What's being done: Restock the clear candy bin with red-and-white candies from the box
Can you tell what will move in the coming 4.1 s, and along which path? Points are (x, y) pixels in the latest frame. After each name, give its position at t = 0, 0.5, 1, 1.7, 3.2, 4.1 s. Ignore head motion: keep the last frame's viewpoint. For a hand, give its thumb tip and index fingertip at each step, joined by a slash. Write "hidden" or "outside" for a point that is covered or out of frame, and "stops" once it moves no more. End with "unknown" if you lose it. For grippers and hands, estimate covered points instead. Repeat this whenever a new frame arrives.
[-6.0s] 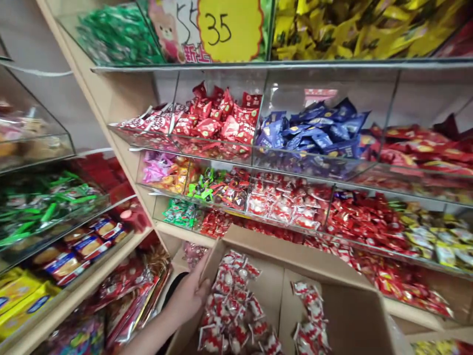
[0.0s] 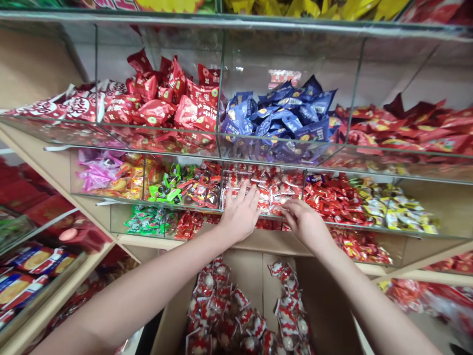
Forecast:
red-and-white wrapped candy: hidden hidden hidden (267, 288) (264, 293) (265, 255)
left hand: (260, 211)/(262, 193) (239, 329)/(253, 322) (234, 316)/(241, 297) (259, 273)/(262, 274) (263, 310)/(261, 277) (260, 259)/(258, 246)

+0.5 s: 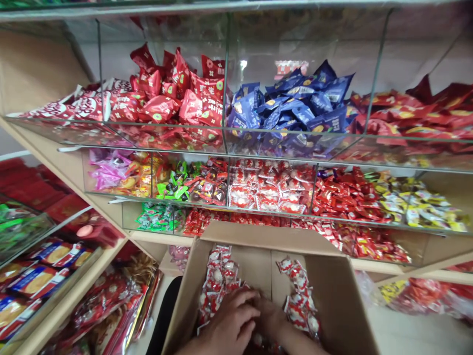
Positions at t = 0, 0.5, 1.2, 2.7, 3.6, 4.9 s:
red-and-white wrapped candy: hidden hidden (276, 286) (273, 290) (274, 252) (293, 190)
left hand: (248, 323)/(261, 317) (242, 311)/(249, 292) (268, 270)/(271, 271) (273, 307)/(270, 273) (268, 256)/(266, 243) (287, 203)/(295, 192)

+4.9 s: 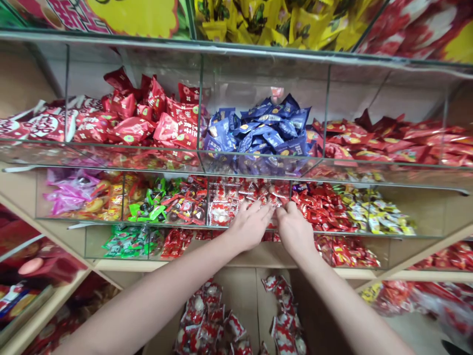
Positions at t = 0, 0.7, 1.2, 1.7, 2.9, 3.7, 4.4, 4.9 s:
red-and-white wrapped candy: hidden hidden hidden (235, 327) (249, 309) (233, 302) (230, 238) (225, 221)
left hand: (268, 221)/(276, 210) (230, 316)/(250, 310) outside/(219, 339) (217, 345)/(225, 320) (250, 298)/(262, 311) (247, 312)/(239, 299) (225, 251)/(219, 238) (217, 223)/(220, 216)
right hand: (280, 215)/(277, 216) (275, 237)/(269, 233) outside/(224, 327) (235, 340)/(232, 330) (263, 302)/(259, 294) (252, 311)/(252, 309) (242, 255)/(246, 255) (235, 225)/(233, 226)

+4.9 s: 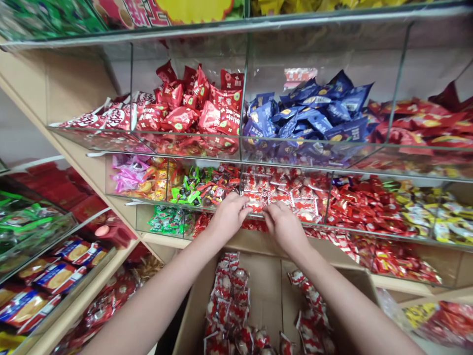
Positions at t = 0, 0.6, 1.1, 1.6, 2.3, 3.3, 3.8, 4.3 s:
red-and-white wrapped candy: hidden hidden hidden hidden (260, 302) (299, 282) (295, 268) (289, 269)
left hand: (249, 209)/(251, 202) (253, 209)/(262, 204) (256, 211)/(263, 203) (252, 292)/(263, 293) (264, 317)/(268, 290) (293, 277)/(298, 273) (287, 263)/(286, 246) (288, 269)/(280, 243)
right hand: (266, 212)/(264, 213) (274, 215)/(271, 215) (271, 241)/(265, 239) (241, 325)/(235, 299) (266, 314)/(269, 315) (315, 287)/(314, 284) (307, 299)/(305, 299) (307, 283)/(308, 282)

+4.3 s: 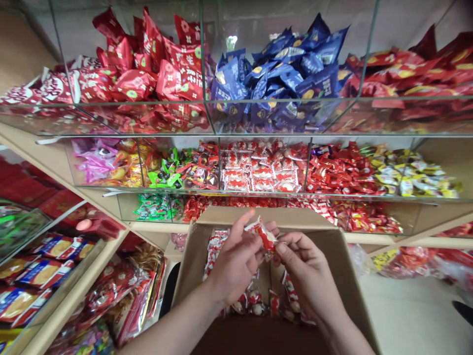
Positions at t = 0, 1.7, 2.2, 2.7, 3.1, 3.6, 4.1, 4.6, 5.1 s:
right hand: (279, 245)/(280, 244) (235, 150)/(231, 153) unknown

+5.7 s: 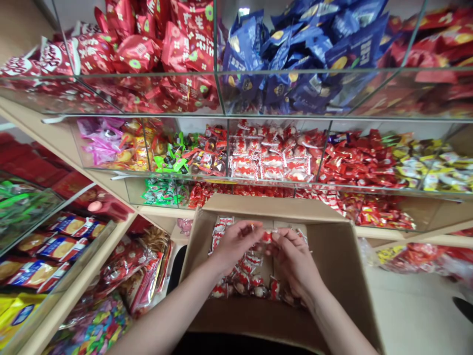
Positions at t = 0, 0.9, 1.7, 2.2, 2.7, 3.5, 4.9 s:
red-and-white wrapped candy: (266, 237) (269, 209) hidden hidden hidden hidden hidden
left hand: (264, 229)/(264, 226) (262, 219)/(261, 224) (211, 232)/(216, 230) (212, 233)/(217, 233) (213, 233)/(218, 233) (220, 236)/(226, 236) (273, 156)/(267, 154)
right hand: (275, 233)/(276, 235) (274, 226)/(271, 211) (250, 122)/(251, 119) (243, 127)/(246, 127) (248, 125)/(249, 123) unknown

